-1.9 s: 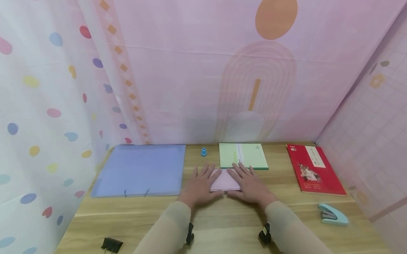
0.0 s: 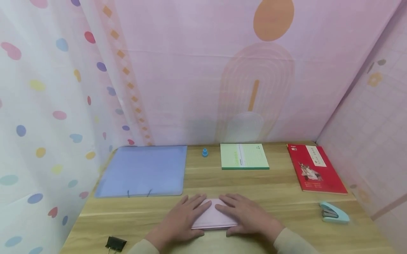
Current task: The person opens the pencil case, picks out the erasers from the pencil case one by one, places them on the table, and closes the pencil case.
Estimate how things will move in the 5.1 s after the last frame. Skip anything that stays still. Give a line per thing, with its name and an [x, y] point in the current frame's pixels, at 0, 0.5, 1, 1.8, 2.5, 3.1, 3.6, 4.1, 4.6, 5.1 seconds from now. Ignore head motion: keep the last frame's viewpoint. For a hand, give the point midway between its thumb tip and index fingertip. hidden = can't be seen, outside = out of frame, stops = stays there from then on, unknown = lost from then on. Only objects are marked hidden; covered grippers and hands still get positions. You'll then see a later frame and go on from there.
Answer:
pink pencil case: [214, 214] [214, 213] [214, 214] [214, 214] [215, 213] [217, 212] [216, 211] [216, 204] [215, 201] [212, 201]
left hand: [199, 215] [200, 214] [200, 214] [200, 214] [193, 220] [189, 213] [188, 198] [193, 187] [190, 180] [182, 204]
right hand: [211, 217] [211, 218] [211, 219] [212, 218] [227, 216] [229, 212] [226, 197] [222, 188] [220, 180] [227, 190]

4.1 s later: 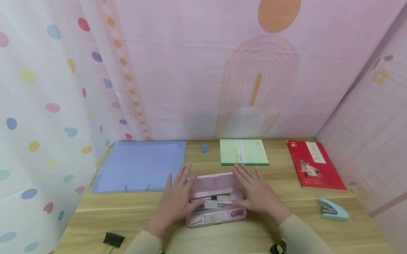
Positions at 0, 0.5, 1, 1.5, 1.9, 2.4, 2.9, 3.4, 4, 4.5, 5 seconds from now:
small gray-white eraser: [211, 205] [211, 205] [211, 205] [211, 205] [209, 205] [207, 205] [252, 184] [255, 177] stops
left hand: [192, 183] [190, 176] [182, 200] [186, 208] [187, 208] [185, 209] stops
right hand: [223, 184] [220, 177] [227, 187] [209, 205] [200, 204] [197, 205] [241, 184] [244, 176] [242, 176] [216, 198] [209, 199]

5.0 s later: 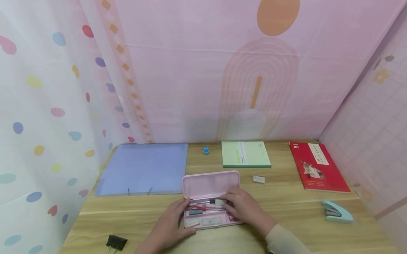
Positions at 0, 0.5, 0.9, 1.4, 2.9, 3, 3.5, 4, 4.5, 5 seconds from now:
small white eraser: [220, 202] [220, 203] [225, 199] [273, 185] [274, 180] stops
blue-gray eraser: [196, 212] [196, 212] [196, 212] [196, 212] [196, 212] [196, 212] [196, 212] [196, 212] [195, 212] [228, 199]
right hand: [211, 201] [211, 203] [217, 199] [262, 186] [263, 179] [264, 179] [245, 183] [193, 211] [187, 210] [222, 198]

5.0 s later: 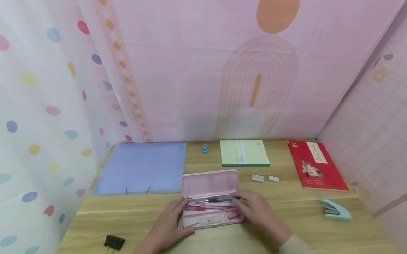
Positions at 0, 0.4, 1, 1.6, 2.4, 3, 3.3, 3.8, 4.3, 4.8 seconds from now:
blue-gray eraser: [227, 198] [264, 188] stops
pink eraser: [233, 215] [233, 215] [233, 215] [233, 215] [233, 215] [235, 212] [258, 200] [266, 200] stops
right hand: [221, 197] [255, 187] [258, 188] [257, 187] [223, 213] [225, 211] [247, 200] [254, 199] stops

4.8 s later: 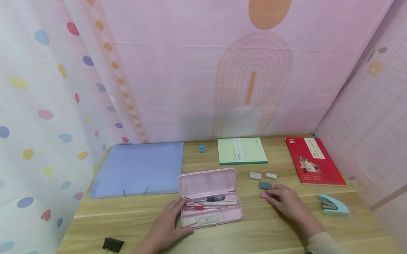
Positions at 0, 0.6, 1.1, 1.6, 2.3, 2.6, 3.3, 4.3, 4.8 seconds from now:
long white eraser: [208, 219] [208, 219] [208, 219] [207, 219] [228, 210] [258, 204] [264, 204] stops
right hand: [254, 195] [243, 195] [202, 219] [201, 217] [222, 209] [250, 202] [256, 204] [216, 210] [185, 221]

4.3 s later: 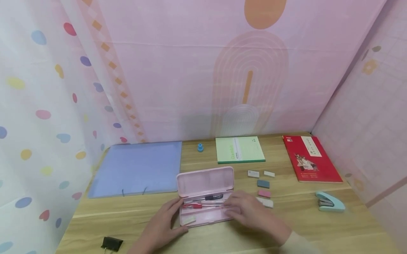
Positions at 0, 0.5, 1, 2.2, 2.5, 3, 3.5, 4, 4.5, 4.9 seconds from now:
small off-white eraser: [188, 220] [188, 220] [187, 219] [211, 206] [258, 174] [257, 167] stops
left hand: [179, 211] [176, 219] [177, 218] [176, 219] [177, 219] [177, 220] [177, 220] [171, 200] [174, 182] [176, 193]
right hand: [215, 208] [184, 220] [183, 220] [206, 204] [248, 173] [251, 166] [249, 166] [239, 160] [215, 170] [220, 182]

